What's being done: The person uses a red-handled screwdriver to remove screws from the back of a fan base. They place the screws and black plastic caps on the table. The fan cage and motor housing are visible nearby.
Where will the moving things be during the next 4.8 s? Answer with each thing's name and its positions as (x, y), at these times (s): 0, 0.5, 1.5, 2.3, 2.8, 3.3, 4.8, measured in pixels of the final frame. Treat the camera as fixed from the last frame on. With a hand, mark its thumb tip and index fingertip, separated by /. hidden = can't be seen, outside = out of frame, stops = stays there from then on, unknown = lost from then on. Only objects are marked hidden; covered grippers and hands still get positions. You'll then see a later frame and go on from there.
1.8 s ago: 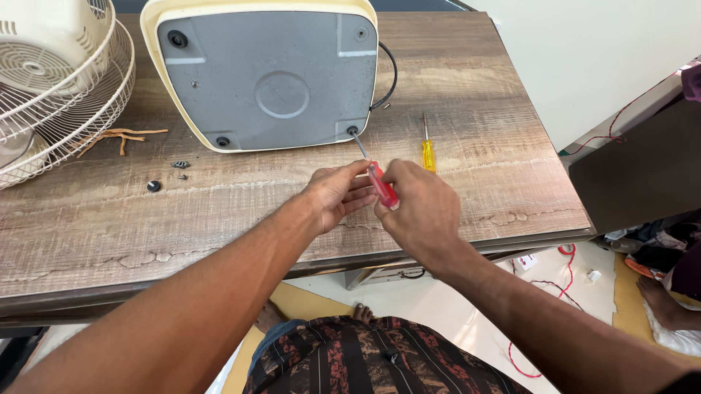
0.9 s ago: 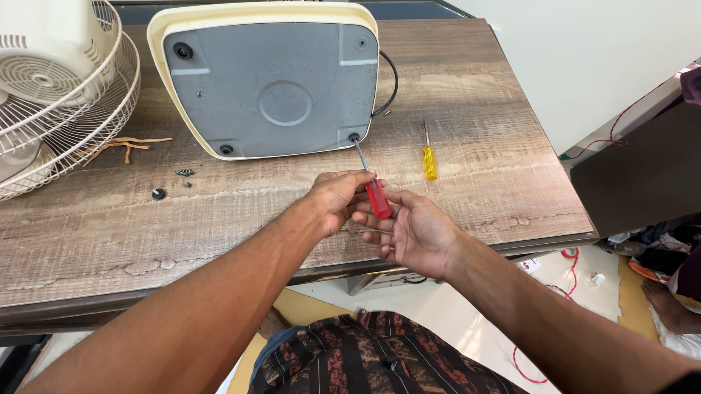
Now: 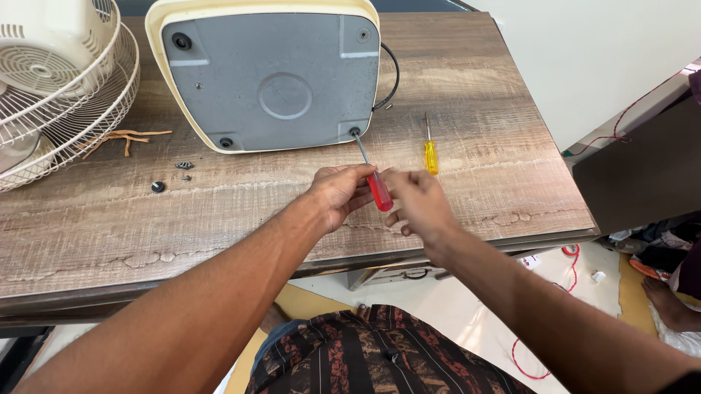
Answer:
red-handled screwdriver: (372, 175) (375, 170) (375, 171) (378, 172) (380, 171) (382, 177) (397, 165)
left hand: (371, 167)/(376, 173) (369, 161)/(376, 171) (372, 159)/(378, 167) (374, 163)/(377, 167) (374, 162)/(377, 164) (381, 171)/(379, 167) (393, 184)/(391, 174)
right hand: (386, 176)/(392, 182) (379, 194)/(384, 194) (385, 177)/(363, 193) (407, 169)/(373, 201) (394, 206)/(400, 179) (393, 212)/(400, 187) (400, 187)/(402, 185)

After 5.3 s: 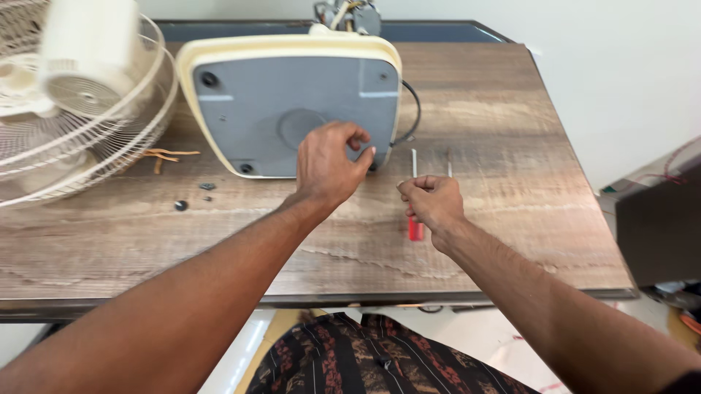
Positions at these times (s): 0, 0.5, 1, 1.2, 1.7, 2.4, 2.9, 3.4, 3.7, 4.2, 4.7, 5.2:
black plastic cap with screw: (372, 167) (372, 167) (360, 164) (362, 164) (355, 161) (354, 160) (358, 159) stops
left hand: (370, 153)/(364, 142) (347, 119)/(330, 27) (352, 121)/(336, 36) stops
right hand: (401, 186)/(403, 190) (383, 178)/(388, 184) (384, 172)/(381, 181) (384, 173)/(384, 181) (379, 175)/(387, 174) (378, 173)/(380, 186) (381, 181)/(390, 177) (381, 175)/(385, 183) (379, 181)/(389, 183) stops

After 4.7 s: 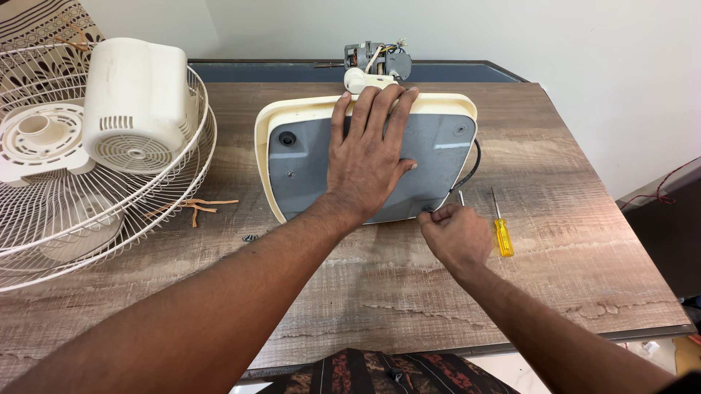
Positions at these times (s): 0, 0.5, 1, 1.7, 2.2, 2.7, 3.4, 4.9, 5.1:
black plastic cap with screw: (426, 211) (427, 211) (427, 211) (425, 209) (412, 199) (420, 215) (395, 228) (227, 265) (227, 263)
left hand: (414, 170)/(412, 93) (413, 171)/(412, 94) (413, 172)/(413, 94) (412, 172)/(411, 93) (400, 204)/(398, 191) (418, 221)/(414, 213) (394, 239)/(387, 228) (224, 280)/(223, 269) (226, 274)/(225, 258)
right hand: (423, 221)/(435, 223) (424, 223)/(434, 225) (424, 222)/(433, 224) (428, 218)/(430, 216) (417, 209)/(415, 205) (424, 224)/(417, 217) (402, 232)/(397, 232) (248, 255)/(251, 249) (258, 256)/(255, 249)

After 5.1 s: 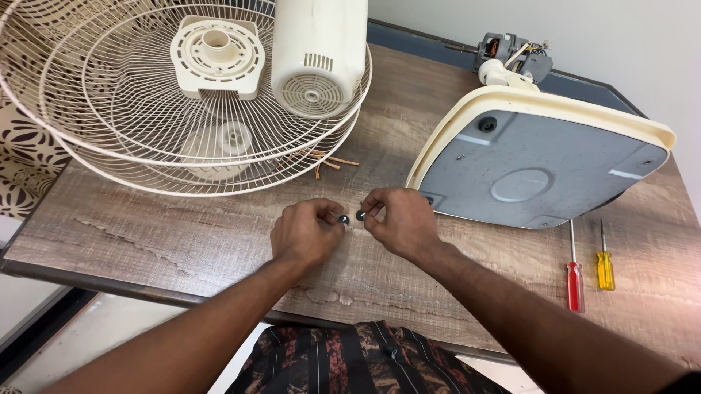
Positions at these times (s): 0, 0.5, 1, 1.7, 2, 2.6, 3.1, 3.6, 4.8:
red-handled screwdriver: (574, 266) (574, 266) (574, 266) (574, 266) (574, 266) (574, 266) (577, 263) (625, 255) (536, 250)
cream fan base with grey bottom plate: (535, 161) (535, 161) (535, 161) (535, 161) (535, 161) (535, 161) (535, 161) (535, 161) (524, 174)
left hand: (340, 229)/(338, 214) (340, 226)/(339, 220) (338, 226)/(335, 217) (429, 208)/(419, 205) (505, 227)/(503, 221) (540, 214)/(531, 240) (537, 219)/(536, 243) (600, 242)/(593, 244) (455, 138)/(437, 84)
right hand: (372, 220)/(367, 213) (365, 222)/(359, 216) (360, 222)/(355, 213) (437, 214)/(434, 210) (521, 232)/(512, 232) (576, 265)/(568, 266) (559, 272)/(556, 267) (587, 263)/(579, 248) (507, 220)/(495, 242)

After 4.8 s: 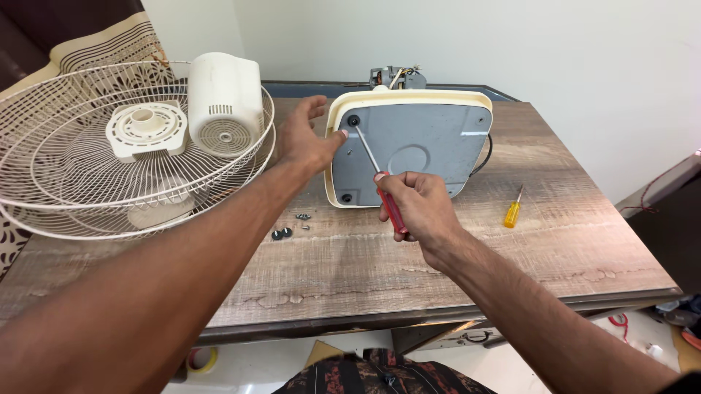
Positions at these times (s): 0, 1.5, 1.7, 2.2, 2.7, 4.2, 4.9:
red-handled screwdriver: (382, 183) (364, 175) (377, 170) (372, 171) (366, 165) (368, 169) (365, 163)
left hand: (346, 134)/(322, 99) (355, 138)/(339, 112) (355, 139)/(339, 112) (353, 135)/(335, 108) (355, 137)/(337, 110) (364, 132)/(370, 140) (367, 153)/(374, 159)
right hand: (378, 176)/(382, 197) (363, 167)/(372, 186) (385, 185)/(397, 180) (369, 166)/(375, 182) (367, 155)/(361, 169) (382, 173)/(360, 189) (371, 188)/(387, 168)

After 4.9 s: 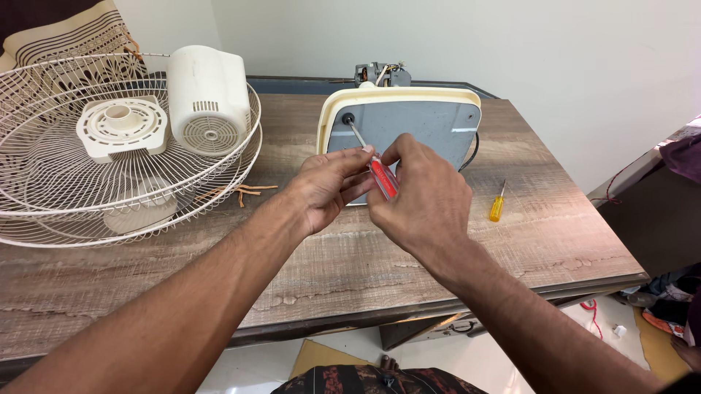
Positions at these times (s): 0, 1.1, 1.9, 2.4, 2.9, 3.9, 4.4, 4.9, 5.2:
red-handled screwdriver: (375, 162) (377, 160) (381, 161) (384, 158) (381, 160) (388, 155) (378, 157) (382, 155) (386, 156)
right hand: (376, 187)/(392, 167) (382, 186)/(395, 161) (408, 167)/(361, 183) (392, 190)/(404, 177) (390, 193)/(401, 157) (397, 176)/(406, 160) (373, 181)/(396, 129) (404, 161)/(364, 177) (395, 181)/(409, 180)

